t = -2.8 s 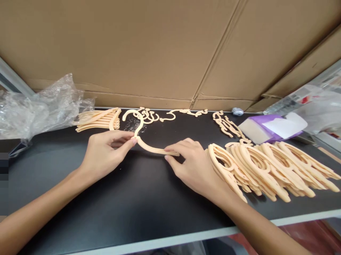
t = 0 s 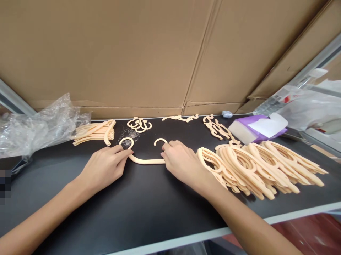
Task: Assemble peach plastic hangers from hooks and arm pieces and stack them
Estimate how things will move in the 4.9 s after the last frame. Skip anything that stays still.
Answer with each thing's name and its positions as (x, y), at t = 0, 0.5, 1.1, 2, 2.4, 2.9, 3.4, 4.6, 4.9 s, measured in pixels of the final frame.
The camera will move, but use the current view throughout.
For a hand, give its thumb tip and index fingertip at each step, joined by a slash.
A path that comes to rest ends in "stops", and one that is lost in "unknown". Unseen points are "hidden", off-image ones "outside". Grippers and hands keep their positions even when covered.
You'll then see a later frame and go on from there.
peach folding hanger with hook and two arms: (129, 155) (131, 162) (134, 170) (132, 168) (132, 166) (126, 167) (125, 166) (114, 172) (104, 164)
peach plastic hook: (163, 142) (161, 142) (152, 136) stops
small curved peach hanger extension: hidden hidden hidden (201, 121) (193, 121) (154, 134) (149, 147) (170, 145) (167, 148)
small curved peach hanger extension: hidden hidden (180, 122) (184, 139) stops
left hand: (126, 155)/(131, 153) (127, 160)/(133, 161) (132, 169)/(138, 170) (130, 166)/(135, 168) (129, 166)/(136, 168) (128, 161)/(133, 158) (130, 154)/(128, 160) (143, 165)/(144, 164) (141, 164)/(141, 169)
right hand: (166, 152)/(165, 156) (163, 153)/(161, 157) (172, 133)/(171, 129) (185, 133)/(184, 134) (184, 126)/(185, 129) (171, 130)/(169, 138) (157, 144)/(158, 151) (156, 154)/(158, 153) (156, 159)/(155, 157)

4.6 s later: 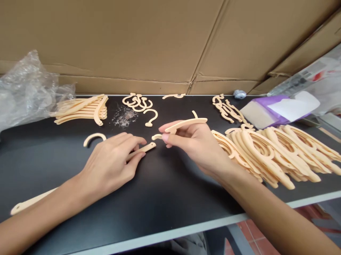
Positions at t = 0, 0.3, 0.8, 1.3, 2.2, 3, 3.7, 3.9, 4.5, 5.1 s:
peach folding hanger with hook and two arms: (107, 157) (91, 148) (89, 152) (89, 151) (91, 149) (92, 149) (91, 150) (92, 148) (102, 155) (106, 166)
small curved peach hanger extension: (178, 125) (172, 129) (169, 130) (166, 130) (168, 131) (175, 140) (169, 138) (169, 138) (174, 140) (175, 138)
small curved peach hanger extension: (195, 115) (195, 115) (195, 115) (195, 115) (195, 115) (195, 115) (195, 115) (195, 115) (193, 124) (139, 133)
left hand: (142, 149)/(143, 148) (140, 148)/(139, 153) (138, 149)/(139, 156) (137, 149)/(139, 154) (139, 148)/(141, 155) (140, 148)/(143, 152) (139, 146)/(142, 148) (140, 147)/(142, 148) (144, 152)/(147, 153) (132, 139)/(137, 130)
right hand: (159, 136)/(163, 135) (159, 142)/(158, 140) (153, 150)/(160, 149) (152, 148)/(157, 148) (153, 147)/(157, 149) unknown

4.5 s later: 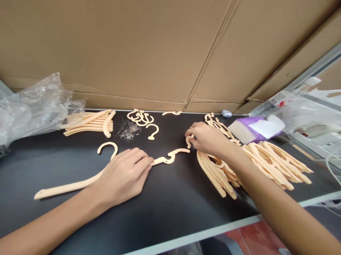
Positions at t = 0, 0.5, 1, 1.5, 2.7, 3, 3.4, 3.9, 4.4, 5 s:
peach folding hanger with hook and two arms: (111, 166) (120, 175) (117, 163) (146, 120) (189, 129) (189, 129) (191, 128) (191, 133) (187, 134) (187, 135)
small curved peach hanger extension: (175, 152) (177, 151) (178, 150) (213, 137) (241, 134) (237, 123) (238, 116) (238, 102) (246, 102) (240, 102)
small curved peach hanger extension: (190, 139) (150, 146) (109, 120) (115, 123) (134, 135) (143, 149) (143, 149) (143, 152) (145, 151) (144, 153)
left hand: (149, 164)/(152, 165) (144, 151)/(147, 143) (112, 127)/(113, 137) (116, 127)/(118, 134) (137, 141)/(136, 147) (141, 151)/(146, 152) (140, 152)/(147, 149) (139, 154)/(147, 150) stops
right hand: (192, 136)/(187, 138) (153, 147)/(153, 150) (142, 167)/(140, 168) (171, 133)/(164, 136) (161, 138)/(164, 140) (164, 136)/(166, 138) (165, 135)/(167, 138) (163, 138)/(164, 141) (164, 139)/(163, 143) (163, 141)/(162, 144)

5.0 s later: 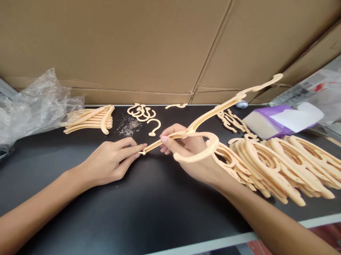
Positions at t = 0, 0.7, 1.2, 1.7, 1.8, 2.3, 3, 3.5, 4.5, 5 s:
peach folding hanger with hook and two arms: (190, 132) (188, 136) (192, 130) (197, 127) (198, 127) (197, 124) (202, 119) (200, 121) (199, 127) (204, 130)
small curved peach hanger extension: (262, 86) (267, 87) (267, 89) (271, 88) (275, 87) (256, 96) (275, 92) (244, 96) (244, 85) (244, 104)
small curved peach hanger extension: (142, 152) (142, 154) (144, 156) (144, 151) (144, 151) (143, 150) (144, 149) (144, 152) (145, 157) (148, 155)
left hand: (137, 155)/(148, 147) (139, 156)/(148, 151) (141, 156)/(148, 149) (137, 154)/(146, 146) (137, 153)/(146, 145) (137, 154)/(148, 145) (139, 153)/(146, 146) (139, 154)/(145, 150) (141, 159)/(147, 155) (140, 158)/(146, 158)
right hand: (162, 138)/(160, 142) (162, 140)/(161, 145) (162, 137)/(163, 142) (166, 133)/(166, 138) (166, 132)/(167, 138) (165, 131)/(168, 137) (168, 129)/(168, 135) (167, 130)/(169, 135) (164, 136)/(166, 141) (165, 137)/(170, 143)

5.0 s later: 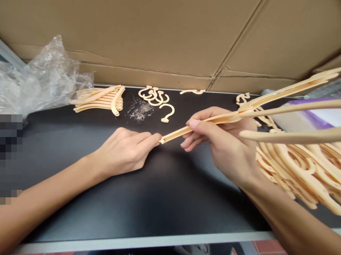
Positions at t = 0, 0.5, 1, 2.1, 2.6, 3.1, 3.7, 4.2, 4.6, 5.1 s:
peach folding hanger with hook and two arms: (241, 113) (239, 116) (233, 104) (192, 81) (197, 79) (205, 70) (196, 84) (180, 97) (165, 108) (143, 170)
small curved peach hanger extension: (331, 72) (318, 86) (309, 97) (229, 89) (220, 93) (236, 92) (226, 96) (207, 103) (208, 103) (167, 159)
small curved peach hanger extension: (160, 141) (163, 141) (162, 136) (127, 124) (120, 118) (101, 78) (125, 89) (137, 114) (108, 86) (159, 145)
left hand: (152, 143)/(158, 144) (157, 143)/(157, 146) (156, 141)/(162, 137) (138, 121)/(136, 127) (135, 120)/(137, 107) (146, 118)/(139, 99) (145, 119)/(138, 103) (145, 122)/(145, 112) (126, 92)/(118, 103) (159, 137)/(157, 131)
right hand: (186, 121)/(190, 128) (190, 121)/(192, 128) (194, 117)/(195, 121) (225, 94)/(226, 83) (230, 85)/(238, 91) (241, 79)/(244, 88) (232, 87)/(241, 94) (217, 97)/(221, 101) (206, 109)/(202, 111) (170, 154)/(174, 170)

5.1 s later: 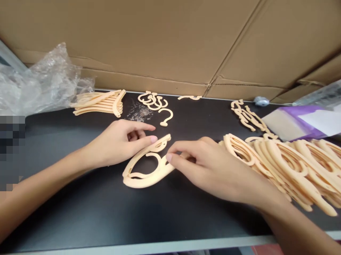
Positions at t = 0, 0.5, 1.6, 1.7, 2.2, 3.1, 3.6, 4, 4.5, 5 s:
peach folding hanger with hook and two arms: (143, 171) (140, 173) (276, 159) (286, 160) (277, 158) hidden hidden hidden hidden hidden
peach plastic hook: (167, 116) (167, 116) (167, 116) (167, 116) (167, 116) (160, 121) (160, 126) (159, 130) (159, 129) (156, 132)
small curved peach hanger extension: (167, 161) (160, 164) hidden hidden hidden hidden hidden hidden hidden hidden
small curved peach hanger extension: (158, 147) (153, 151) hidden hidden hidden hidden hidden hidden hidden hidden
small curved peach hanger extension: (190, 97) (190, 97) (190, 97) (190, 97) (190, 97) (190, 97) (188, 99) (191, 111) stops
left hand: (158, 138)/(157, 134) (153, 182)/(159, 140) (152, 151)/(162, 137) (153, 152)/(162, 137) (155, 152)/(161, 135) (147, 139)/(154, 138) (147, 142)/(157, 140) (151, 141)/(153, 145) (124, 115)/(128, 113) (114, 115)/(122, 116)
right hand: (170, 155)/(173, 171) (168, 155)/(167, 147) (290, 184)/(301, 174) (295, 177)/(309, 170) (247, 169)/(261, 173) (169, 123)/(165, 122) (191, 103)/(189, 105) (194, 109)/(188, 111) (150, 144)/(157, 145) (168, 146)/(160, 142)

